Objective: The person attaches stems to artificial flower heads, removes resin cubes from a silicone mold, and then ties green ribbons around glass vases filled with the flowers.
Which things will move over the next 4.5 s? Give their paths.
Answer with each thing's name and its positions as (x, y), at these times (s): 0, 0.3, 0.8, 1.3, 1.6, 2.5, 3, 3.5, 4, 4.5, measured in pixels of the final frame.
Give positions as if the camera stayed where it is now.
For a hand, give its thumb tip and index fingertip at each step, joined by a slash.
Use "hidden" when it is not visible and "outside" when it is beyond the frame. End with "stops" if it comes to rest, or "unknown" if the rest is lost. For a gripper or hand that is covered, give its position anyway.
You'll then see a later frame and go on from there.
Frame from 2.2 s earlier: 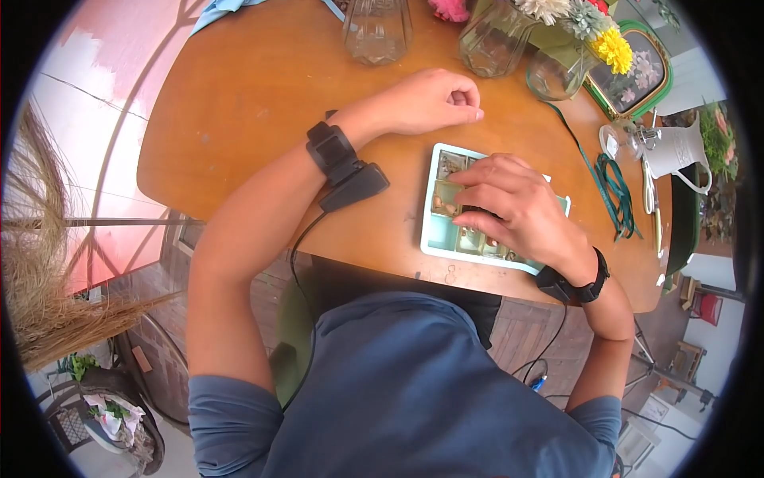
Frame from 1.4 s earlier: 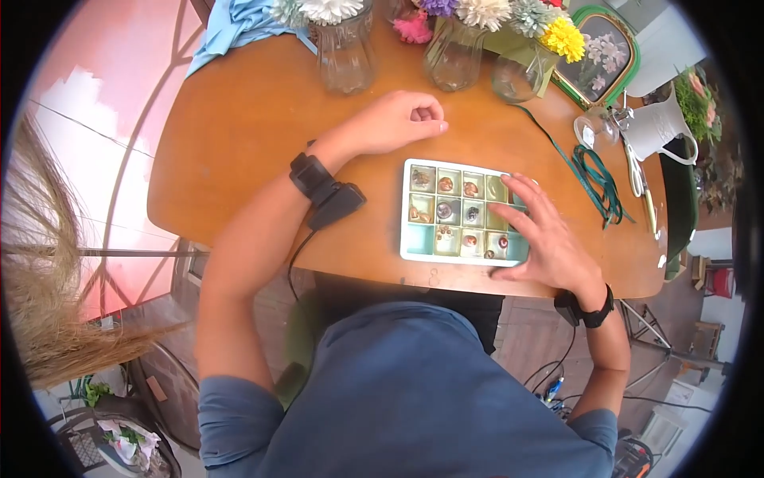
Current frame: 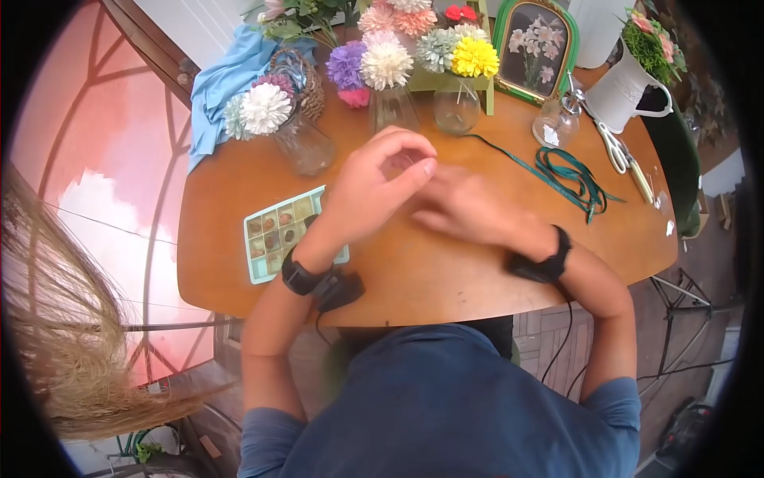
round glass vase with yellow, green and cream flowers: (457, 102) (457, 102) (465, 92) (481, 120) (479, 127) (491, 129) stops
long green printed ribbon: (513, 157) (502, 150) (509, 113) (543, 160) (540, 147) (505, 123) (490, 131) (491, 134) (493, 138) (488, 132)
left hand: (428, 167)/(429, 155) (460, 134)/(438, 100) (484, 101)/(450, 77) (491, 131)/(472, 89) (467, 118)/(469, 98) (397, 164)/(416, 143) (481, 217)/(498, 205) (491, 170)/(488, 139) (491, 159)/(492, 158) (482, 139)/(494, 138)
right hand: (424, 214)/(420, 197) (509, 156)/(511, 147) (522, 121)/(523, 127) (507, 94)/(510, 91) (490, 89)/(483, 81) (512, 145)/(508, 158) (497, 138)/(495, 138) (508, 149)/(504, 147) (503, 148)/(497, 144) (498, 134)/(491, 139)

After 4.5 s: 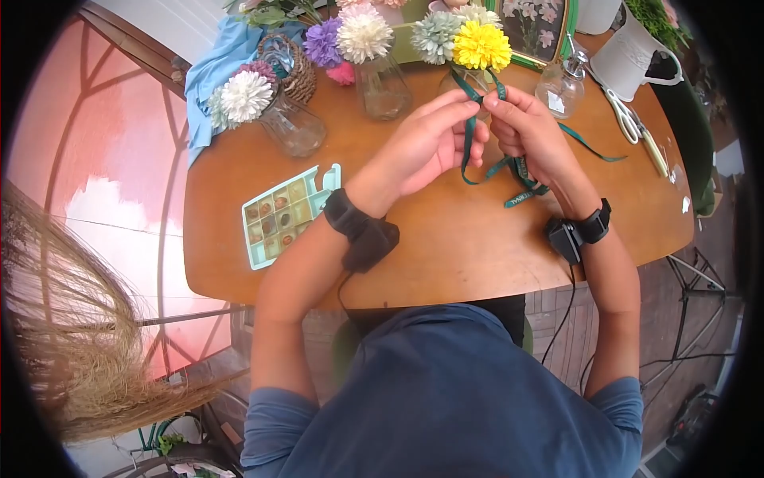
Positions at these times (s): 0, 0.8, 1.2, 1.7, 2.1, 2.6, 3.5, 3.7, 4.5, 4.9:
long green printed ribbon: (481, 98) (481, 103) (480, 107) (471, 94) (465, 80) (463, 79) (474, 79) (474, 79) (470, 81) (481, 93)
left hand: (470, 105)/(486, 103) (477, 113)/(482, 102) (475, 120)/(471, 118) (436, 98)/(441, 88) (367, 102)/(368, 89) (303, 95)/(301, 85) (430, 131)/(408, 107) (459, 100)/(439, 90) (453, 99)/(446, 105) (464, 109)/(468, 100)
right hand: (489, 99)/(483, 104) (491, 99)/(493, 108) (496, 95)/(506, 108) (506, 83)/(515, 96) (528, 70)/(530, 74) (532, 68)/(529, 69) (494, 84)/(497, 93) (492, 86)/(498, 91) (490, 98)/(494, 106) (481, 96)/(482, 103)

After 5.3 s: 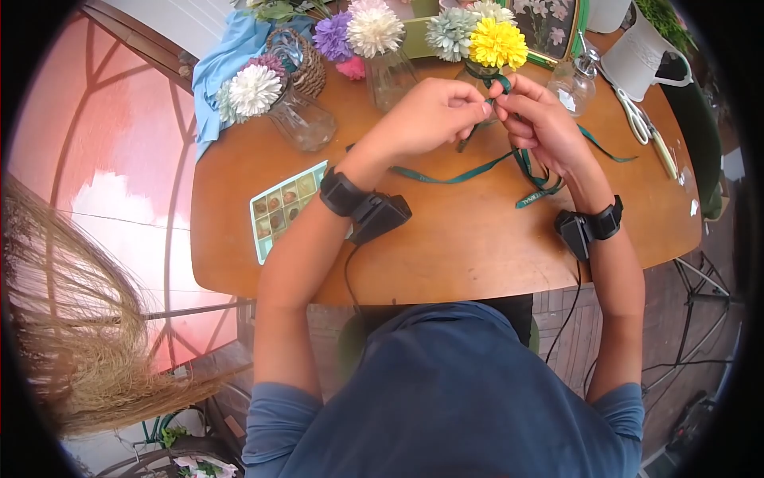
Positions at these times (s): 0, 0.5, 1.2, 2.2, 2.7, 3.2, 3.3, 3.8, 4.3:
ribbed glass vase with purple, cream and pink flowers: (390, 81) (390, 81) (390, 81) (390, 81) (390, 81) (390, 81) (390, 81) (387, 84) (388, 147)
long green printed ribbon: (497, 88) (491, 86) (495, 90) (487, 84) (501, 72) (478, 69) stops
green printed ribbon: hidden hidden hidden hidden (541, 151) (541, 151) (541, 147) (568, 117) (469, 124)
left hand: (489, 111)/(485, 121) (488, 103)/(495, 111) (487, 100)/(497, 90) (464, 95)/(450, 85) (497, 95)/(474, 64) (478, 92)/(453, 59) (462, 101)/(436, 65) (401, 82)/(371, 62) (411, 133)/(387, 122)
right hand: (503, 98)/(495, 93) (500, 94)/(500, 101) (507, 93)/(509, 102) (536, 75)/(527, 68) (595, 51)/(592, 45) (574, 145)/(567, 130) (557, 166)/(550, 156) (572, 102)/(573, 103) (474, 125)/(482, 127)

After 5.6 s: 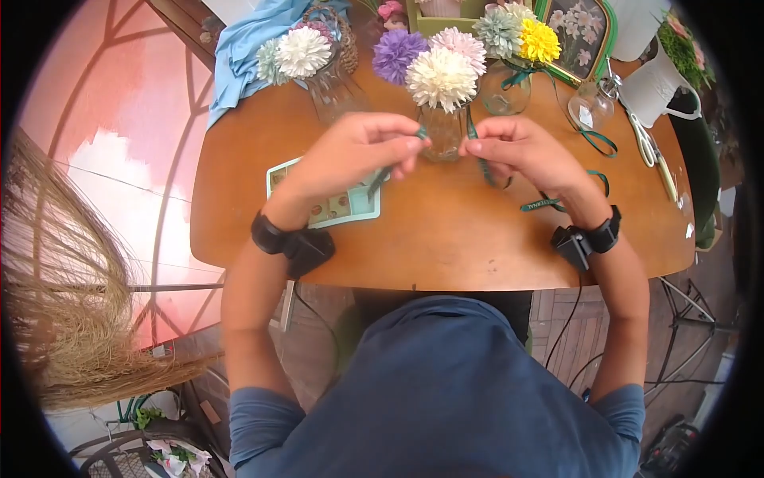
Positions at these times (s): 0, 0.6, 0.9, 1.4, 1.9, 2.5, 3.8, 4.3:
green printed ribbon: (472, 134) (456, 148) (460, 147) (459, 137) (458, 135) (438, 119) (453, 131) (455, 125)
left hand: (415, 144)/(425, 146) (443, 165)/(431, 158) (450, 164)/(445, 171) (441, 146)/(454, 140) (452, 159)/(461, 133) (396, 128)/(375, 144) (443, 169)/(435, 154) (451, 170)/(444, 165)
right hand: (473, 143)/(468, 154) (462, 147)/(464, 143) (466, 150)/(462, 142) (467, 135)/(460, 138) (466, 136)/(463, 152) (483, 122)/(486, 140) (471, 148)/(467, 142) (475, 146)/(470, 146)

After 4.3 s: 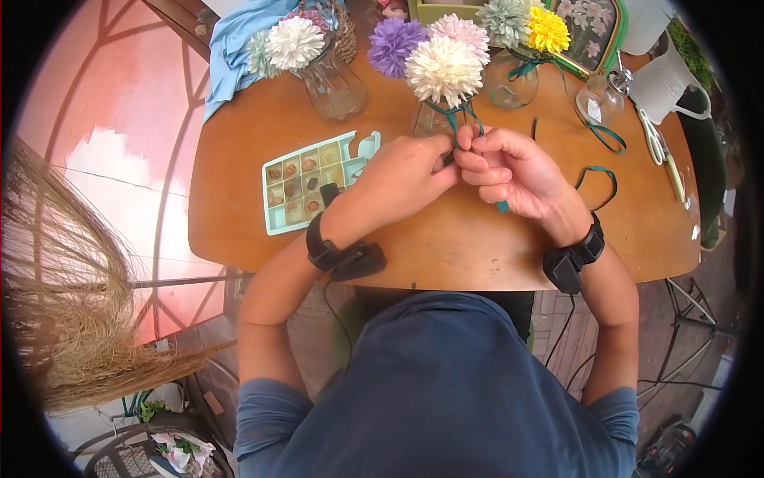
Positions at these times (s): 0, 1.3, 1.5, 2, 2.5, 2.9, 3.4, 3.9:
ribbed glass vase with purple, cream and pink flowers: (442, 121) (442, 121) (442, 121) (442, 121) (436, 123) (414, 62) (407, 43) (407, 43)
ribbed glass vase with white, mint and mauve flowers: (332, 86) (332, 86) (332, 86) (332, 86) (328, 88) (333, 86) (370, 113) (413, 148)
green printed ribbon: (457, 119) (469, 125) (469, 128) (465, 117) (440, 114) (418, 48) (412, 57) (412, 57)
green printed ribbon: (597, 177) (597, 177) (597, 177) (597, 177) (597, 177) (597, 177) (557, 198) (506, 149)
left hand: (453, 166)/(445, 160) (455, 146)/(467, 125) (457, 148)/(462, 125) (428, 126)/(426, 113) (331, 108)/(304, 100) (346, 88)/(328, 82) (385, 118)/(366, 93) (421, 165)/(403, 136)
right hand: (478, 142)/(473, 143) (478, 124)/(486, 137) (477, 126)/(486, 141) (491, 115)/(489, 113) (435, 130)/(455, 79) (413, 76)/(438, 38) (559, 181)/(563, 170) (495, 127)/(494, 131)

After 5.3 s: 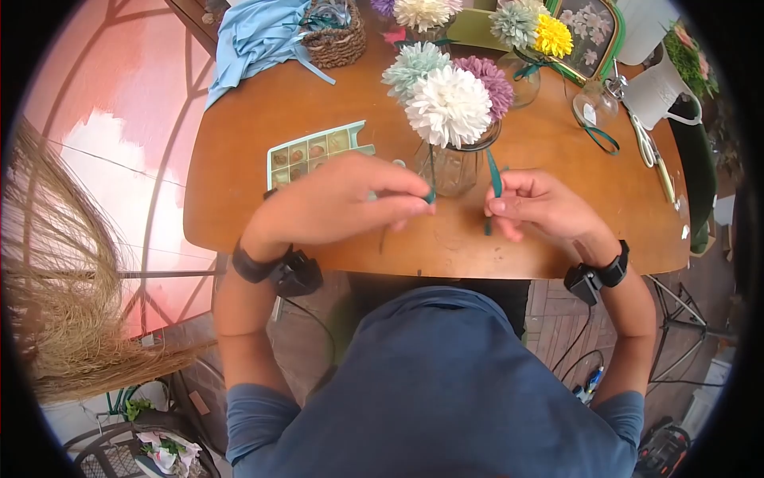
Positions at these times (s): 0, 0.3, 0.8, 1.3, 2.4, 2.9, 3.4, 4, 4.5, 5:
green printed ribbon: (493, 174) (465, 189) (474, 186) (461, 164) (479, 171) (475, 166) (468, 155) (470, 179) (474, 175) (480, 180)
left hand: (420, 213)/(424, 213) (459, 250)/(448, 240) (463, 211)/(461, 215) (460, 204)/(467, 181) (464, 195)/(463, 177) (407, 182)/(392, 186) (378, 159)/(364, 170) (474, 262)/(458, 256) (460, 214)/(448, 213) (474, 197)/(468, 215)
right hand: (495, 205)/(492, 212) (469, 194)/(472, 190) (477, 193)/(471, 184) (486, 168)/(479, 180) (488, 172)/(483, 189) (512, 157)/(498, 163) (493, 168)/(485, 174) (473, 194)/(472, 189) (486, 185)/(483, 180) (475, 188)/(469, 176)

